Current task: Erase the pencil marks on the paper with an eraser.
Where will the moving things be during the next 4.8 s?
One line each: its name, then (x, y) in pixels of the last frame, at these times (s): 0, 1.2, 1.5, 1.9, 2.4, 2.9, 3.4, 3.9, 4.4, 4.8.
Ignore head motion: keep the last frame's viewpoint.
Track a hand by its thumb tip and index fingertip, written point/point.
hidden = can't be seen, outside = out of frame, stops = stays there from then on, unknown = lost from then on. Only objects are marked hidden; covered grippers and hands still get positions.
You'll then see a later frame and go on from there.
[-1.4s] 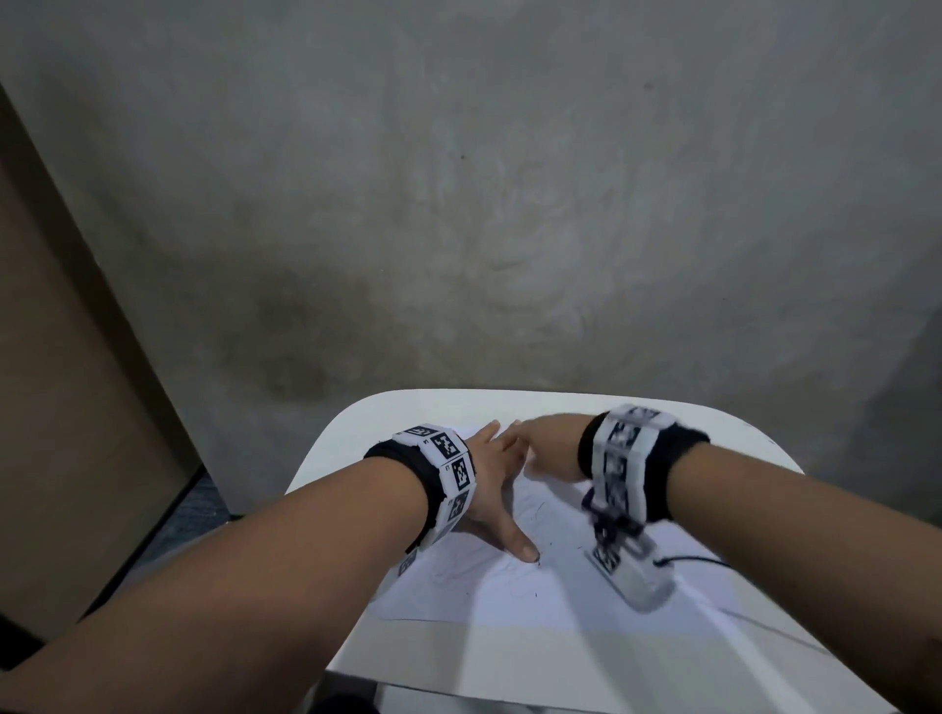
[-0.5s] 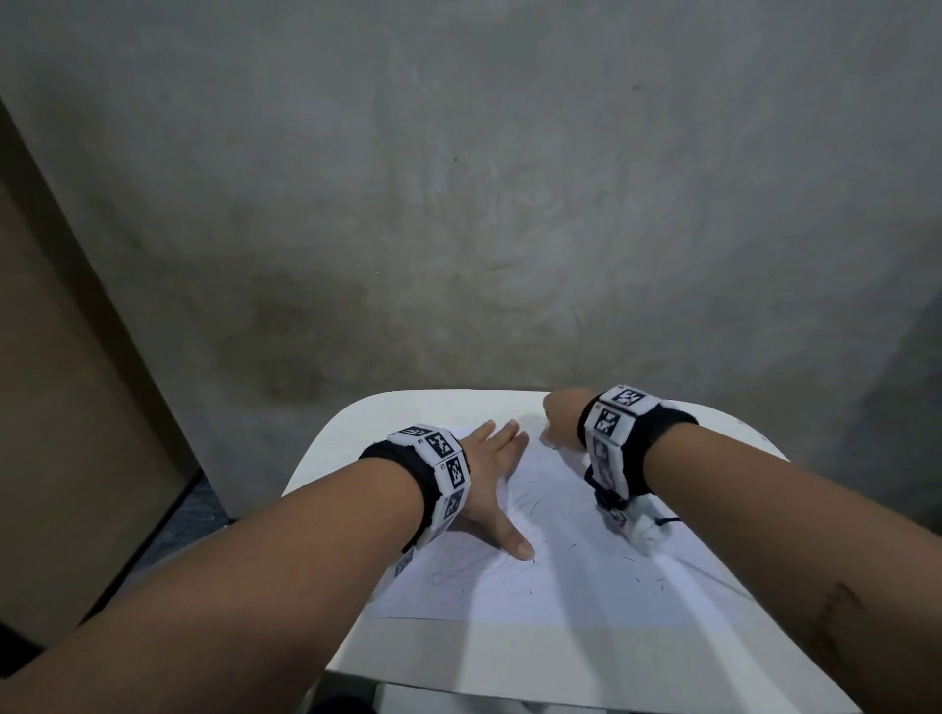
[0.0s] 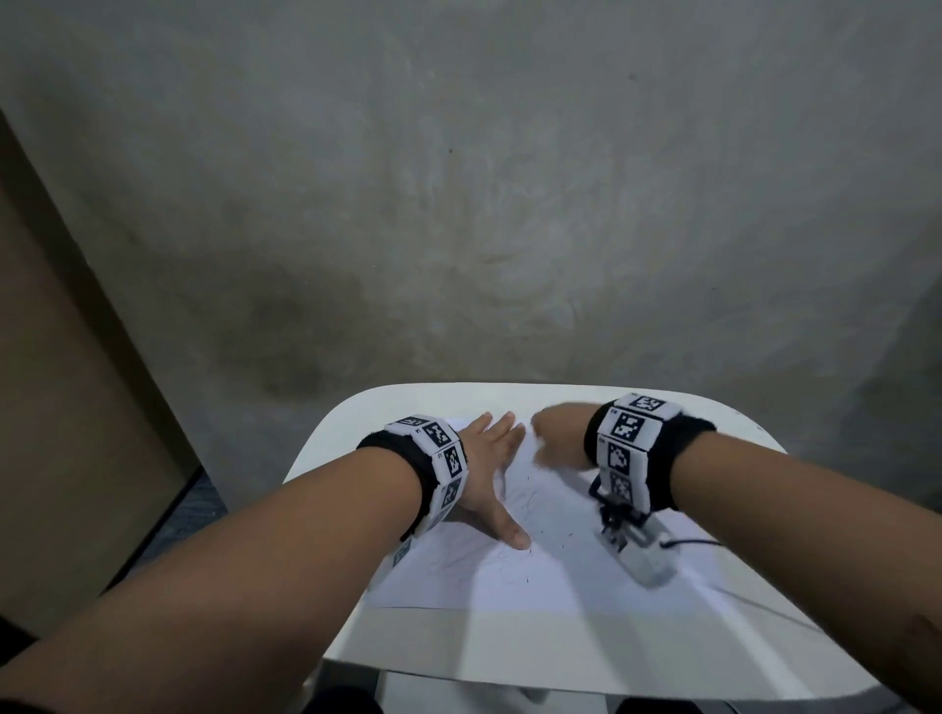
small white eraser: hidden hidden hidden hidden (590, 500) (585, 561) hidden hidden hidden hidden
left hand: (519, 547)/(524, 426) (520, 542)/(521, 423) (519, 545)/(521, 423) (522, 542)/(522, 421) (521, 543)/(520, 422) (522, 542)/(520, 421) (542, 534)/(532, 415) (509, 558)/(531, 431) (509, 558)/(532, 432) (492, 580)/(527, 444)
right hand: (545, 468)/(548, 451) (551, 482)/(555, 469) (576, 474)/(582, 465) (611, 461)/(612, 449) (590, 505)/(592, 496) (603, 557)/(601, 545) (567, 442)/(567, 439) (562, 466)/(562, 446) (524, 498)/(516, 473) (553, 491)/(535, 464)

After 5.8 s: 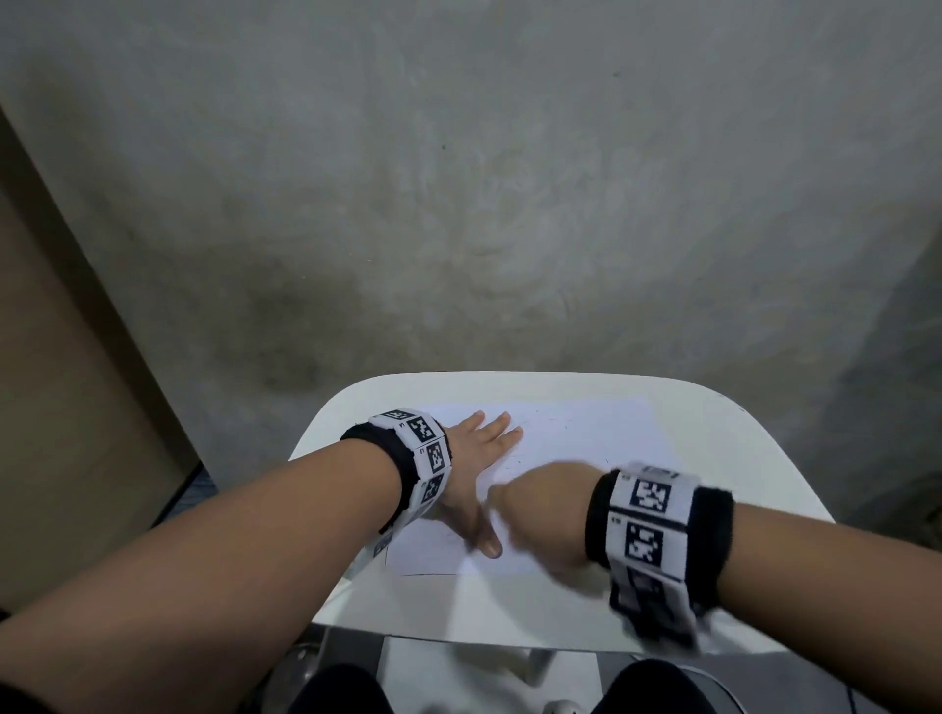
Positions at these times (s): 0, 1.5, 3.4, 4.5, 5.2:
small white eraser: hidden (547, 507) hidden (625, 426) (624, 421)
left hand: (484, 554)/(517, 427) (487, 553)/(518, 427) (476, 560)/(516, 431) (603, 517)/(584, 426) (623, 601)/(636, 499)
right hand: (525, 525)/(511, 513) (547, 512)/(547, 499) (511, 505)/(505, 486) (626, 419)/(640, 440) (630, 409)/(639, 432)

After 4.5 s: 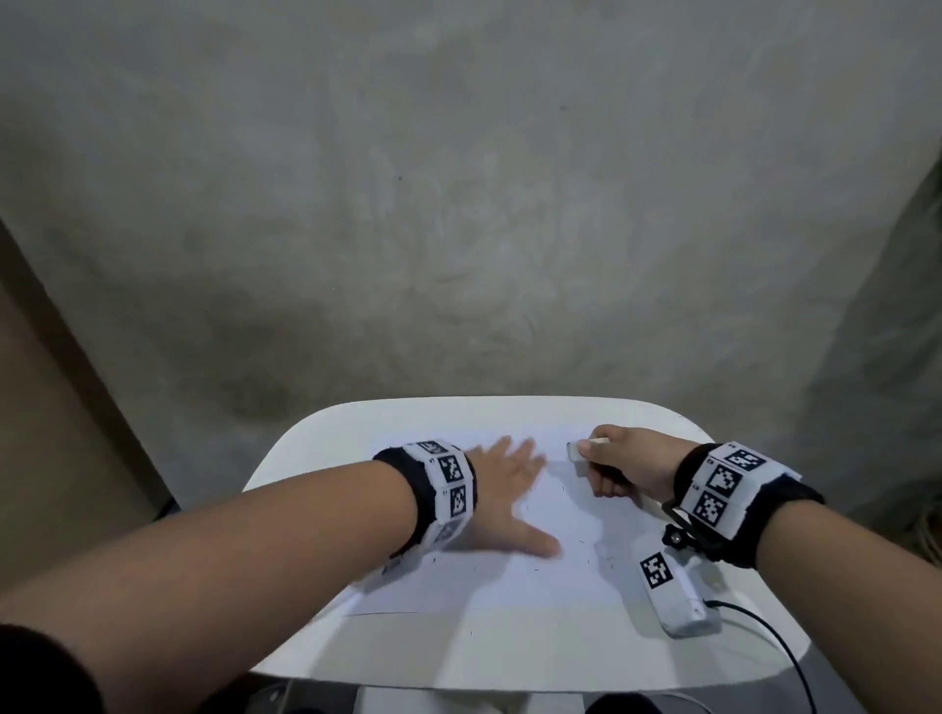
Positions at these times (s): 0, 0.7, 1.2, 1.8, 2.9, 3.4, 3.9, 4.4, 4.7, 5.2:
left hand: (555, 547)/(542, 451) (569, 637)/(589, 527) (562, 645)/(567, 521) (500, 611)/(473, 490) (461, 570)/(474, 442) stops
right hand: (581, 443)/(593, 465) (585, 433)/(593, 456) (581, 433)/(592, 459) (579, 435)/(592, 470) (483, 501)/(478, 485) (506, 486)/(505, 480) (503, 485)/(508, 475) (498, 534)/(488, 509) (523, 543)/(507, 519) (520, 479)/(530, 473)

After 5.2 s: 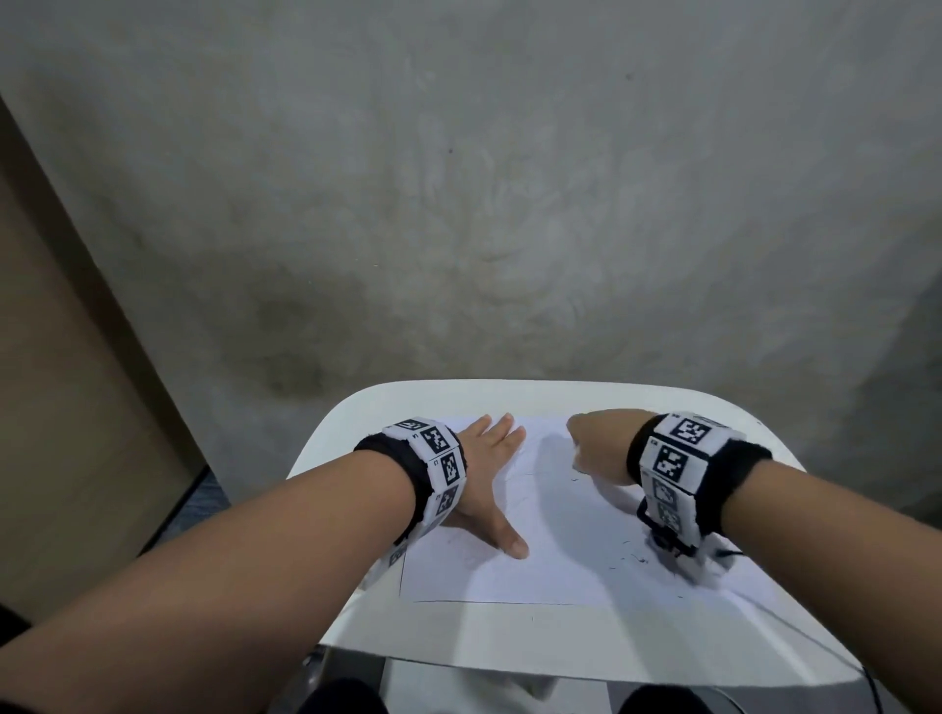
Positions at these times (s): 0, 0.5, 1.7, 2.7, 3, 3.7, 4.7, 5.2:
left hand: (516, 554)/(521, 427) (516, 555)/(523, 426) (517, 556)/(526, 433) (513, 541)/(514, 420) (513, 542)/(512, 422) (514, 540)/(512, 418) (513, 538)/(498, 415) (512, 540)/(496, 414)
right hand: (575, 466)/(583, 460) (531, 486)/(533, 475) (536, 469)/(529, 453) (546, 443)/(538, 424) (534, 438)/(528, 424) (533, 431)/(543, 433) (519, 424)/(515, 412) (520, 450)/(519, 436)

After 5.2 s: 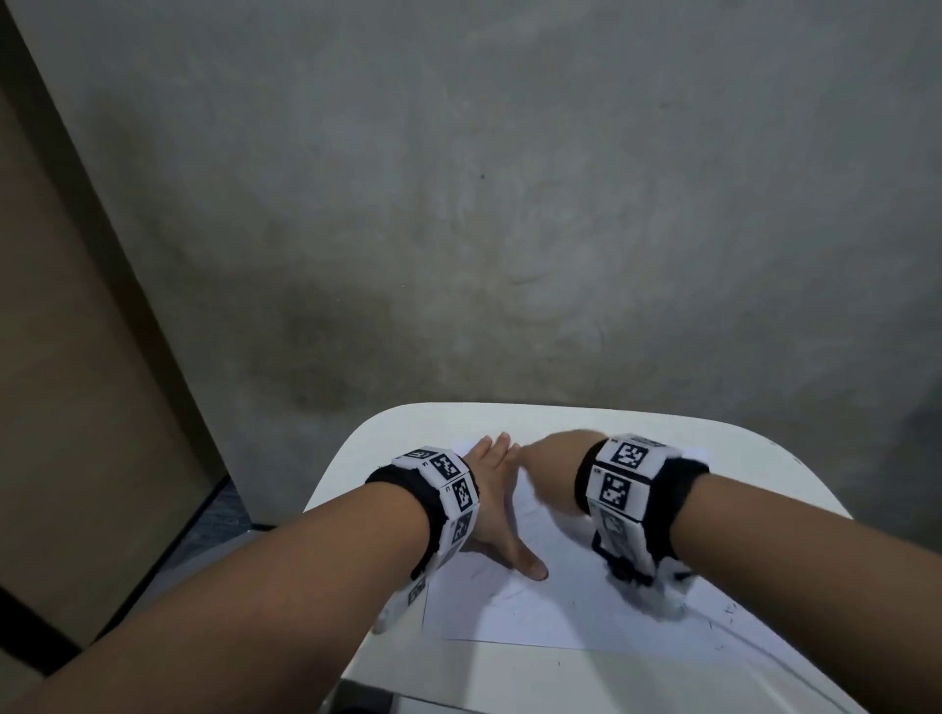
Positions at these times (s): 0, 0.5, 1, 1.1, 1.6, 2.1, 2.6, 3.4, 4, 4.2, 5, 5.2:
small white eraser: hidden hidden (545, 514) (579, 472) (611, 476) (644, 479) (665, 483) (669, 483) (669, 482) (668, 483) (586, 476) (610, 536)
left hand: (536, 575)/(521, 441) (537, 573)/(519, 442) (537, 571)/(519, 442) (537, 573)/(517, 443) (536, 570)/(518, 441) (536, 570)/(517, 441) (636, 601)/(610, 488) (603, 585)/(589, 479) (662, 665)/(659, 534) (588, 635)/(554, 499) (534, 599)/(536, 459) (532, 599)/(534, 459)
right hand: (546, 480)/(545, 465) (576, 465)/(579, 461) (551, 520)/(554, 503) (581, 484)/(593, 490) (559, 545)/(558, 525) (640, 491)/(653, 498) (661, 484)/(670, 494) (666, 491)/(676, 498) (664, 492)/(675, 501) (667, 495)/(677, 503) (602, 471)/(587, 472) (635, 527)/(616, 543)

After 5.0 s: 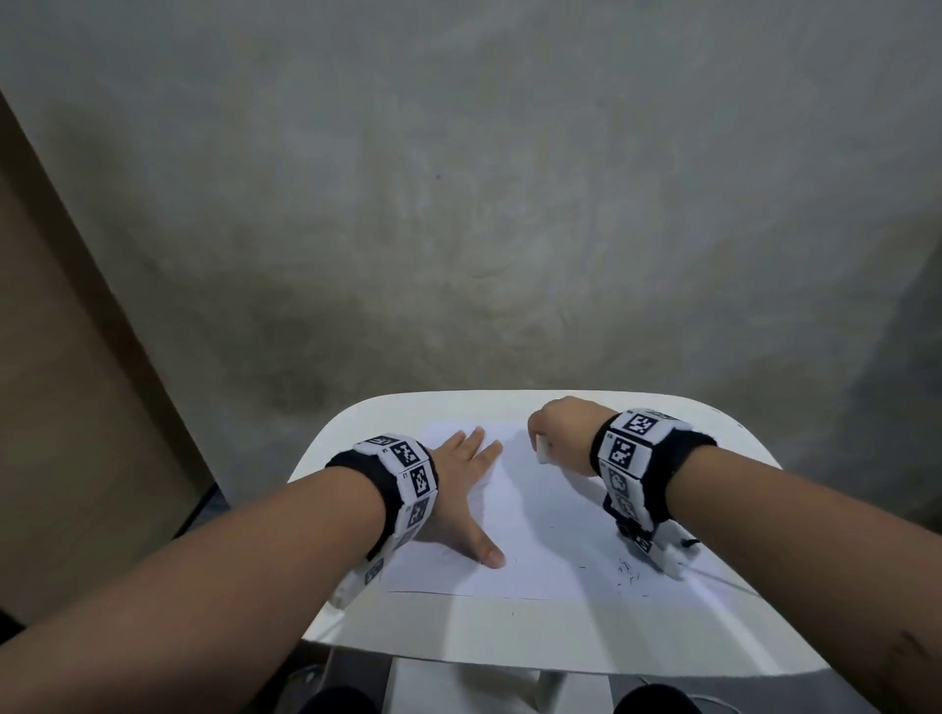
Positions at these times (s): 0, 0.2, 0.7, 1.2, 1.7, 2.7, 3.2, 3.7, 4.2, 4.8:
small white eraser: (543, 449) (562, 500) (570, 515) (550, 504) (550, 520) (521, 538) (529, 563) (589, 467) (589, 464) (498, 423)
left hand: (495, 563)/(498, 438) (493, 564)/(497, 438) (495, 564)/(496, 439) (494, 565)/(494, 439) (493, 566)/(496, 439) (496, 564)/(499, 445) (493, 567)/(496, 438) (482, 548)/(453, 449) (561, 633)/(577, 515) (462, 539)/(450, 432)
right hand: (557, 444)/(545, 446) (583, 490)/(568, 506) (591, 505)/(578, 523) (564, 496)/(549, 508) (561, 519)/(544, 522) (527, 540)/(511, 537) (538, 561)/(522, 567) (591, 474)/(603, 492) (589, 467)/(601, 490) (497, 431)/(503, 431)

